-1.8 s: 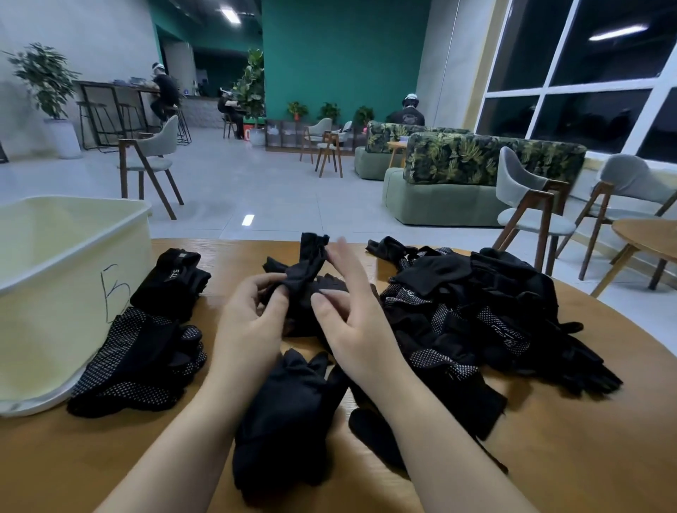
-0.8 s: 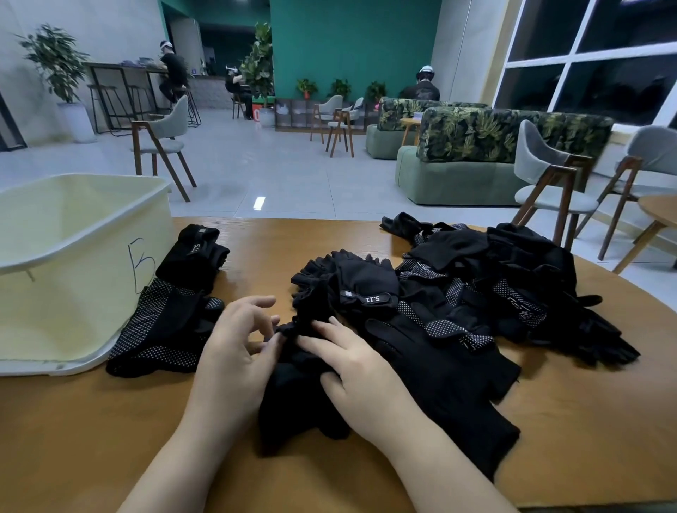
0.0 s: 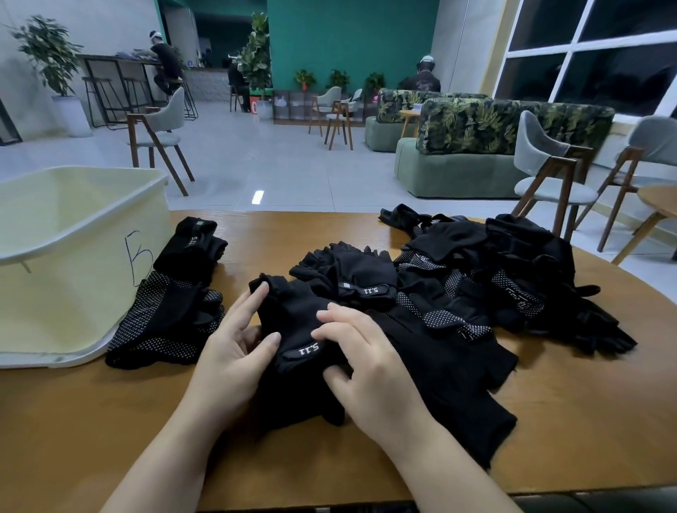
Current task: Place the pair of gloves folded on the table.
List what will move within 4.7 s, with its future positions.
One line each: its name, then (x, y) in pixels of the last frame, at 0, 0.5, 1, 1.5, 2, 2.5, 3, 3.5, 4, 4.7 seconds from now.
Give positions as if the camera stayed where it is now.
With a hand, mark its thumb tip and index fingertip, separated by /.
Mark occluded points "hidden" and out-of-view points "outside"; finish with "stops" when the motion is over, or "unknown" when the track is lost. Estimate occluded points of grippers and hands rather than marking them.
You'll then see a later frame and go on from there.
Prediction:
black fingerless 5.11 glove: (296, 328) (300, 353) (296, 348) (313, 355) (300, 361) (289, 369) (281, 352) (273, 346) (284, 335) (246, 266)
black fingerless glove: (298, 400) (291, 418) (282, 409) (309, 408) (298, 413) (284, 414) (272, 385) (270, 370) (281, 358) (233, 280)
left hand: (281, 337)/(273, 282) (289, 379)/(303, 369) (303, 424)/(306, 394) (293, 406)/(307, 388) (290, 414)/(309, 398) (279, 407)/(288, 387) (262, 361)/(252, 317) (246, 371)/(261, 344) (207, 331)/(205, 305) (195, 356)/(203, 321)
right hand: (339, 358)/(317, 328) (324, 389)/(301, 349) (313, 360)/(301, 361) (362, 334)/(347, 327) (345, 343)/(333, 335) (328, 411)/(303, 364) (298, 337)/(313, 334) (298, 341)/(286, 334) (305, 362)/(292, 329) (260, 283)/(250, 271)

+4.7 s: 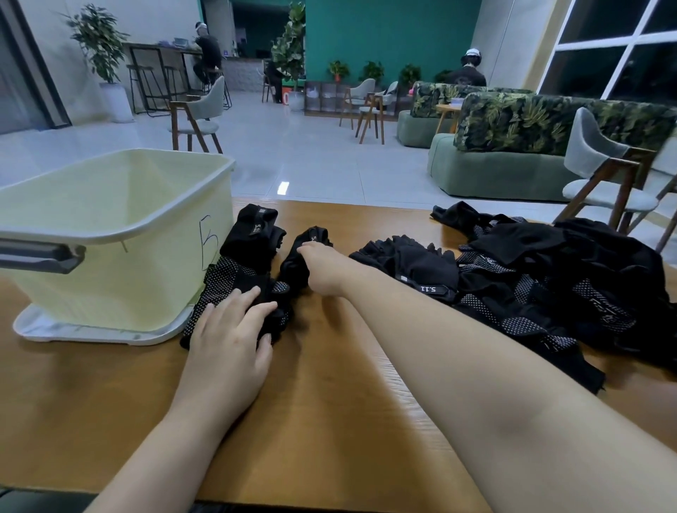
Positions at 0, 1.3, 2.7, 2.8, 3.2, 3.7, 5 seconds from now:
black fingerless glove: (410, 267) (410, 267) (455, 272) (434, 296) (402, 324) (424, 374) (424, 374)
left hand: (261, 344)/(269, 310) (328, 354)/(341, 324) (414, 298)/(418, 239) (404, 320)/(423, 280) (384, 364)/(368, 323) (391, 354)/(394, 337) (374, 350)/(394, 337)
right hand: (319, 275)/(307, 262) (373, 288)/(351, 254) (470, 325)/(455, 305) (471, 327)/(454, 307) (469, 324)/(455, 304) (473, 235)/(468, 226) (461, 241)/(444, 236)

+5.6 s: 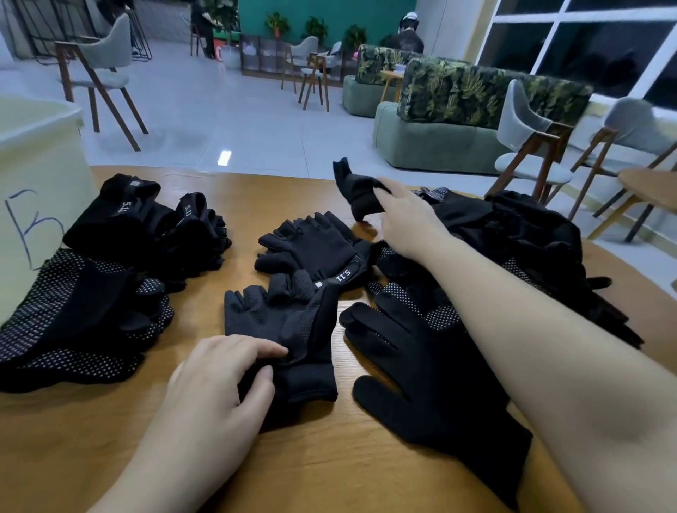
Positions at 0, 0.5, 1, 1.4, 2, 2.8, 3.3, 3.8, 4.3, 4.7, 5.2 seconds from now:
black fingerless glove: (284, 341) (284, 341) (284, 341) (284, 341) (284, 341) (284, 341) (267, 448) (274, 417) (258, 427) (258, 414) (255, 374)
black fingerless 5.11 glove: (360, 191) (290, 206) (281, 282) (263, 280) (253, 272) (256, 354) (268, 378) (273, 368) (257, 405) (254, 397) (254, 353)
left hand: (273, 372)/(295, 359) (267, 341)/(261, 294) (285, 275)/(282, 236) (238, 262)/(224, 273) (192, 268)/(211, 250) (215, 393)/(248, 349) (239, 431)/(248, 420) (259, 460)/(271, 402) (208, 398)/(229, 397) (230, 410)/(206, 335) (226, 368)/(237, 309)
right hand: (388, 212)/(375, 191) (342, 242)/(326, 192) (309, 302)/(283, 276) (301, 299)/(288, 267) (276, 319)/(265, 261) (306, 375)/(278, 349) (296, 422)/(272, 368) (312, 390)/(290, 347) (281, 407)/(290, 388) (285, 372)/(300, 362) (277, 314)/(290, 286)

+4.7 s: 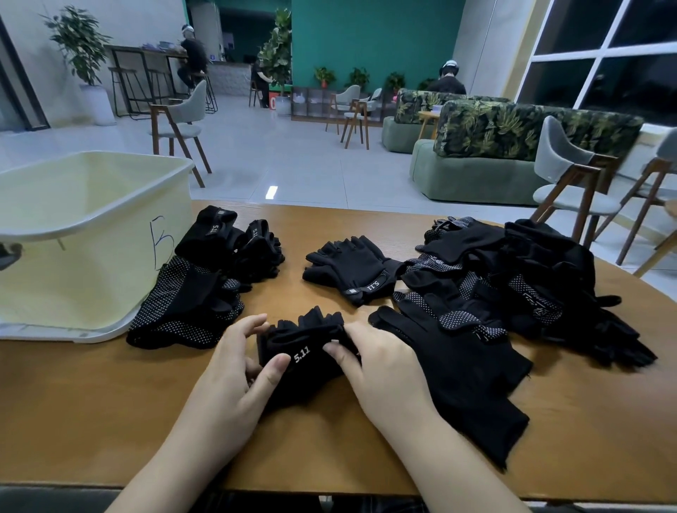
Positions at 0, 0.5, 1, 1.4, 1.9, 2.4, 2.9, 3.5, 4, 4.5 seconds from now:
black fingerless glove: (304, 376) (301, 352) (301, 342) (263, 289) (257, 252) (248, 251) (252, 264) (253, 246) stops
black fingerless 5.11 glove: (304, 354) (302, 332) (296, 317) (265, 268) (262, 232) (248, 233) (254, 249) (254, 233) (260, 232) (260, 232)
left hand: (288, 359)/(272, 313) (282, 342)/(292, 298) (282, 295)/(287, 261) (253, 246)/(256, 205) (236, 219)/(236, 199) (213, 252)/(223, 232) (219, 250)/(212, 222) (242, 248)/(249, 236) (262, 266)/(259, 255) (331, 323)/(335, 319)
right hand: (325, 340)/(335, 344) (320, 306)/(330, 288) (309, 306)/(311, 283) (266, 268)/(259, 233) (275, 229)/(265, 203) (247, 214)/(247, 199) (257, 237)/(261, 234) (252, 236)/(260, 221) (273, 250)/(285, 219) (353, 291)/(346, 262)

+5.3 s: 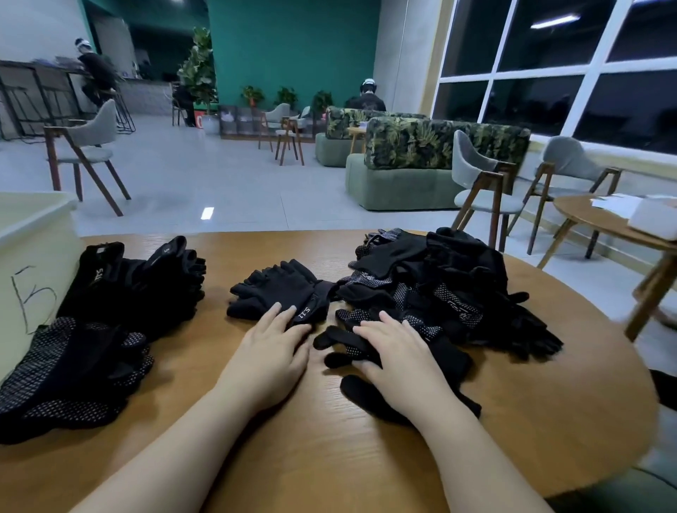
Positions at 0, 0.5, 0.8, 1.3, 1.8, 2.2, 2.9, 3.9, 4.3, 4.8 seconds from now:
black fingerless glove: (281, 293) (281, 311) (273, 322) (267, 328) (225, 331) (218, 373) (221, 444) (228, 467) stops
black fingerless 5.11 glove: hidden hidden hidden hidden hidden hidden hidden (504, 321) (514, 341) (506, 328)
left hand: (310, 337)/(314, 315) (288, 363)/(286, 353) (278, 381)/(285, 352) (258, 348)/(271, 322) (232, 376)/(229, 338) (246, 420)/(230, 404) (262, 457)/(261, 434) (250, 445)/(275, 428) (249, 450)/(273, 429) (252, 452)/(274, 434)
right hand: (350, 348)/(349, 311) (398, 332)/(388, 321) (457, 333)/(453, 315) (457, 315)/(462, 293) (468, 289)/(467, 272) (457, 283)/(472, 246) (468, 312)/(472, 293) (494, 331)/(511, 293) (501, 356)/(493, 334) (517, 332)/(513, 313)

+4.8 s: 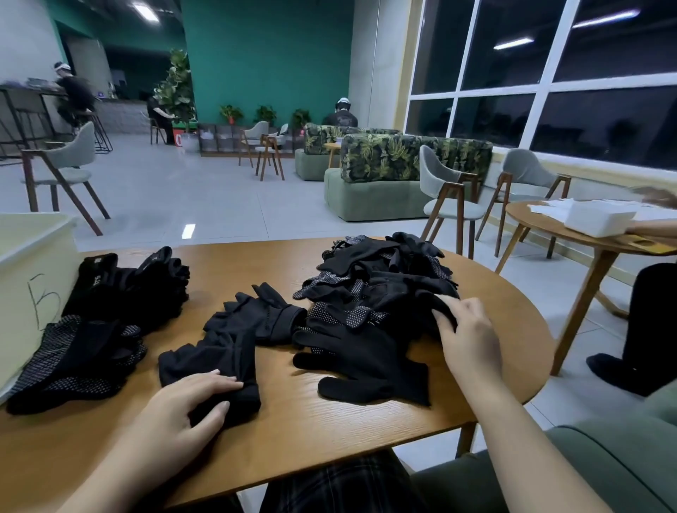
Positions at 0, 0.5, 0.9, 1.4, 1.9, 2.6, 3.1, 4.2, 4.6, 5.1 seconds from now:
black fingerless glove: (214, 370) (214, 370) (214, 370) (186, 425) (195, 424) (209, 410) (213, 408) (199, 410) (202, 393) (205, 386)
black fingerless 5.11 glove: (432, 307) (362, 250) (240, 307) (205, 375) (200, 378) (210, 375) (215, 374) (207, 381) (209, 370) (207, 365)
left hand: (230, 407)/(246, 390) (232, 394)/(245, 370) (220, 355)/(211, 306) (194, 425)/(194, 411) (202, 433)/(209, 412) (209, 429)/(205, 410) (208, 429)/(212, 403) (186, 397)/(186, 390) (190, 379)/(175, 350) (191, 378)/(185, 360)
right hand: (438, 309)/(437, 295) (381, 254)/(382, 240) (252, 336)/(238, 311) (219, 406)/(217, 372) (220, 382)/(215, 362) (226, 331)/(232, 315) (237, 329)/(228, 323) (239, 392)/(233, 371) (239, 362)/(247, 365) (220, 349)/(233, 336)

